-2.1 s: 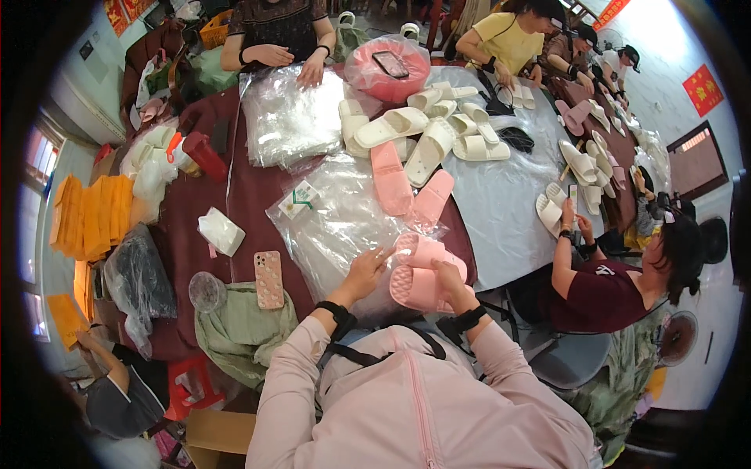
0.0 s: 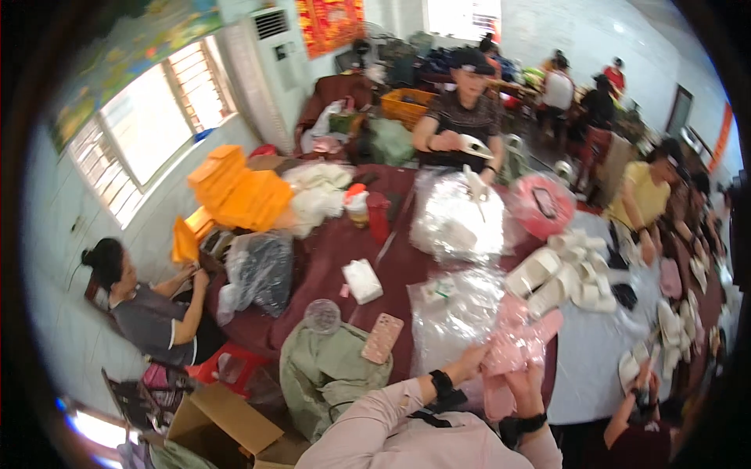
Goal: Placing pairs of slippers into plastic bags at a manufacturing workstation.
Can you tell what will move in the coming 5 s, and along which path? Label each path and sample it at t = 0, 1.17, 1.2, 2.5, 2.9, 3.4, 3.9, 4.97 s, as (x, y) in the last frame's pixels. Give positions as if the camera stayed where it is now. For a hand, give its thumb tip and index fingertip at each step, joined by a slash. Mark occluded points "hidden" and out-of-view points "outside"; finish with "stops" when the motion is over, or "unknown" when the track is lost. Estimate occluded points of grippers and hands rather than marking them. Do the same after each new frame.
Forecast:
pair of pink slippers: (507, 358) (511, 356) (510, 358) (519, 351) (527, 349) (515, 343) (488, 353) (472, 367)
clear plastic bag: (513, 338) (510, 318) (510, 320) (522, 338) (531, 335) (520, 331) (492, 344) (478, 365)
left hand: (489, 341)/(495, 343) (497, 329)/(501, 324) (496, 329)/(500, 323) (490, 330)/(500, 339) (493, 333)/(508, 344) (487, 341)/(507, 351) (476, 337)/(490, 340) (454, 351)/(464, 356)
right hand: (525, 354)/(515, 339) (519, 361)/(518, 346) (517, 362)/(516, 347) (545, 349)/(538, 337) (531, 333)/(520, 321) (519, 345)/(511, 337) (516, 338)/(512, 334) (489, 361)/(490, 358)

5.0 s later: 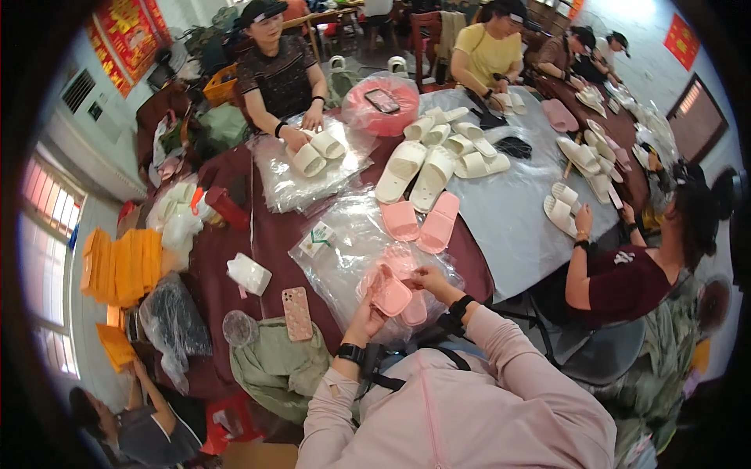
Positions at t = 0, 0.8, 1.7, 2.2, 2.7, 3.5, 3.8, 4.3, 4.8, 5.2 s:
pair of pink slippers: (397, 291) (422, 333) (373, 362) (317, 340) (268, 396) (349, 390) (357, 385) hidden hidden hidden
clear plastic bag: (401, 285) (421, 327) (366, 356) (326, 330) (269, 384) (344, 386) (351, 381) hidden hidden hidden
green woven sack: (277, 369) (277, 369) (277, 369) (292, 383) (306, 402) (305, 389) (313, 391) (318, 398) (307, 382) (304, 375)
left hand: (368, 286)/(381, 285) (390, 363)/(407, 368) (319, 384)/(325, 376) (329, 376)/(314, 368) (363, 426)/(360, 424) (381, 420)/(382, 419) (381, 412)/(385, 412) (392, 443)/(385, 437) (353, 455)/(359, 441) (344, 393)/(346, 384)
right hand: (410, 275)/(411, 271) (427, 257)/(432, 266) (396, 337)/(390, 335) (373, 329)/(372, 332) (303, 390)/(293, 380) (349, 368)/(348, 372) (353, 358)/(352, 366) (359, 368)/(351, 371) (378, 355)/(379, 352) (385, 374)/(387, 367)

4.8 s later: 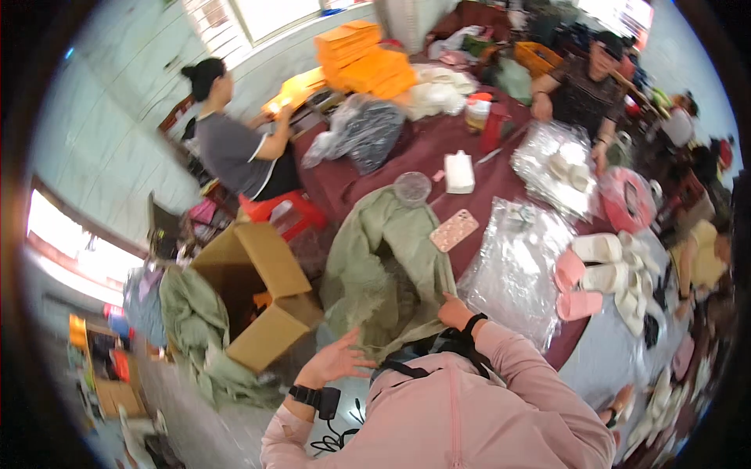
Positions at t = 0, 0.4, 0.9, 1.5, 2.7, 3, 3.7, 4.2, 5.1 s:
green woven sack: (385, 270) (397, 263) (387, 277) (374, 284) (407, 261) (420, 254) stops
left hand: (353, 337)/(365, 337) (405, 304)/(409, 303) (321, 328)/(319, 326) (373, 284)/(371, 276) (435, 256)/(434, 232) (436, 248)/(430, 223) (553, 299)/(558, 288) (617, 326)/(621, 317) (570, 305)/(582, 287)
right hand: (446, 318)/(449, 318) (439, 331)/(445, 330) (462, 322)/(466, 321) (463, 310)/(460, 299) (471, 283)/(476, 261) (468, 290)/(472, 266) (526, 323)/(540, 308) (557, 294)/(573, 284) (557, 288)/(562, 282)

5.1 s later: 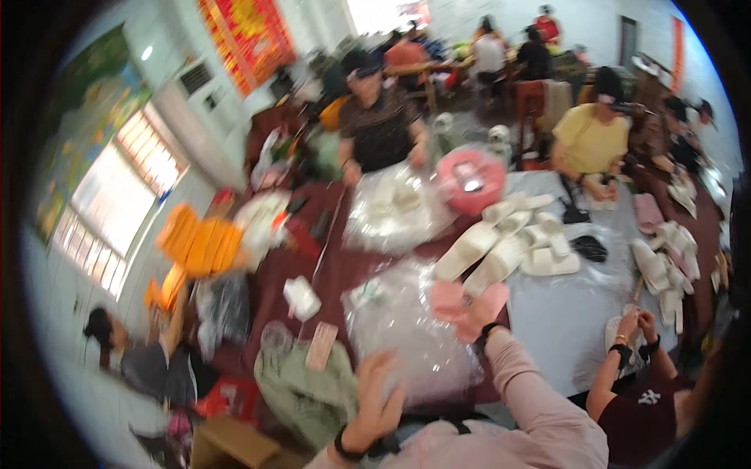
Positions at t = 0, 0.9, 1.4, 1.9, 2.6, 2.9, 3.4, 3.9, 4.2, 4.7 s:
pair of pink slippers: (467, 305) (456, 315) (463, 361) (447, 408) (440, 394) (442, 375) (423, 348) (451, 357) (449, 352) (453, 335)
clear plastic bag: hidden (397, 345) (397, 345) (401, 340) (395, 342) (403, 344) (413, 343) (440, 358) (444, 355) (453, 341)
left hand: (394, 383)/(390, 363) (393, 410)/(402, 395) (403, 398)/(414, 385) (403, 382)/(414, 374) (412, 365)/(419, 357) (417, 369)/(425, 361) (414, 369)/(416, 360) (407, 362)/(399, 349) (429, 359)/(429, 342) (440, 371)/(443, 344)
right hand: (450, 309)/(452, 298) (461, 313)/(462, 307) (482, 362)/(479, 358) (468, 399)/(462, 404) (457, 379)/(457, 384) (456, 367)/(450, 372) (430, 351)/(430, 352) (465, 353)/(464, 350) (462, 352)/(462, 345) (473, 345)/(468, 336)

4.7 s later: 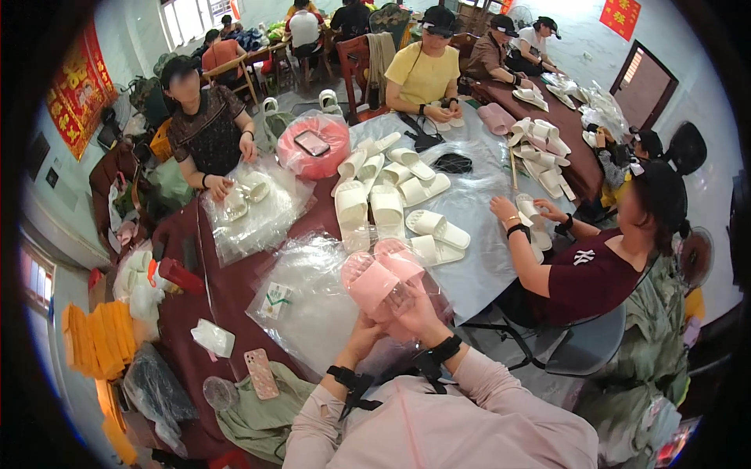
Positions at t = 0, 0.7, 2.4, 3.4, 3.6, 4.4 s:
pair of pink slippers: (385, 283) (372, 297) (371, 283) stops
clear plastic bag: (388, 287) (375, 303) (368, 295) (382, 297) stops
left hand: (391, 322)/(378, 297) (372, 336)/(351, 322) (351, 332)/(355, 335) (381, 349)/(382, 348) (373, 347)/(376, 349) (383, 345)/(385, 347)
right hand: (408, 284)/(399, 277) (374, 344)/(363, 328) (382, 341)/(370, 332) (397, 320)/(390, 315) (402, 324)/(396, 319) (391, 334)/(386, 330)

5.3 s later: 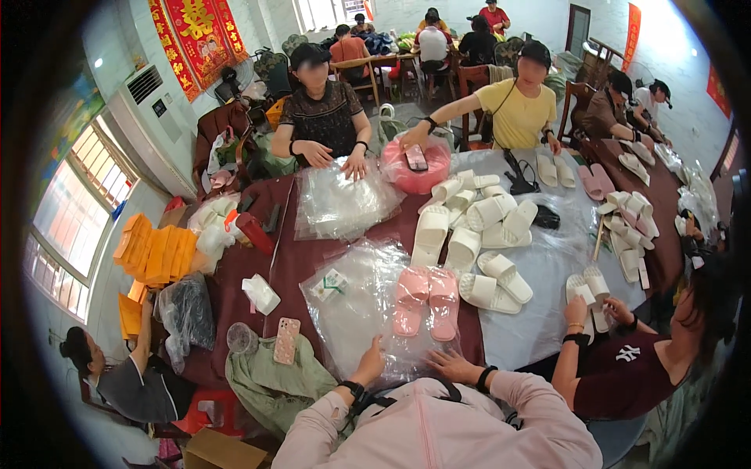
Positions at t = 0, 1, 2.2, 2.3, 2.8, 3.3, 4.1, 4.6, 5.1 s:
pair of pink slippers: (426, 301) (426, 301) (429, 303) (429, 303) (429, 305) (430, 314) (428, 327) stops
clear plastic bag: (422, 317) (425, 319) (426, 315) (425, 315) (427, 316) (427, 323) (427, 333) (427, 329) (428, 325)
left hand: (382, 354)/(382, 336) (386, 373)/(401, 358) (389, 350)/(392, 349) (389, 348)/(391, 348) (383, 337)/(387, 344) (382, 331)/(382, 336) (387, 348)/(386, 353) (395, 350)/(391, 349) (394, 340)/(385, 330)
right hand: (442, 373)/(425, 360) (461, 372)/(454, 368) (463, 343)/(464, 340) (465, 340)/(466, 339) (466, 326)/(464, 331) (465, 326)/(464, 330) (457, 344)/(462, 352) (454, 352)/(456, 352) (460, 341)/(463, 342)

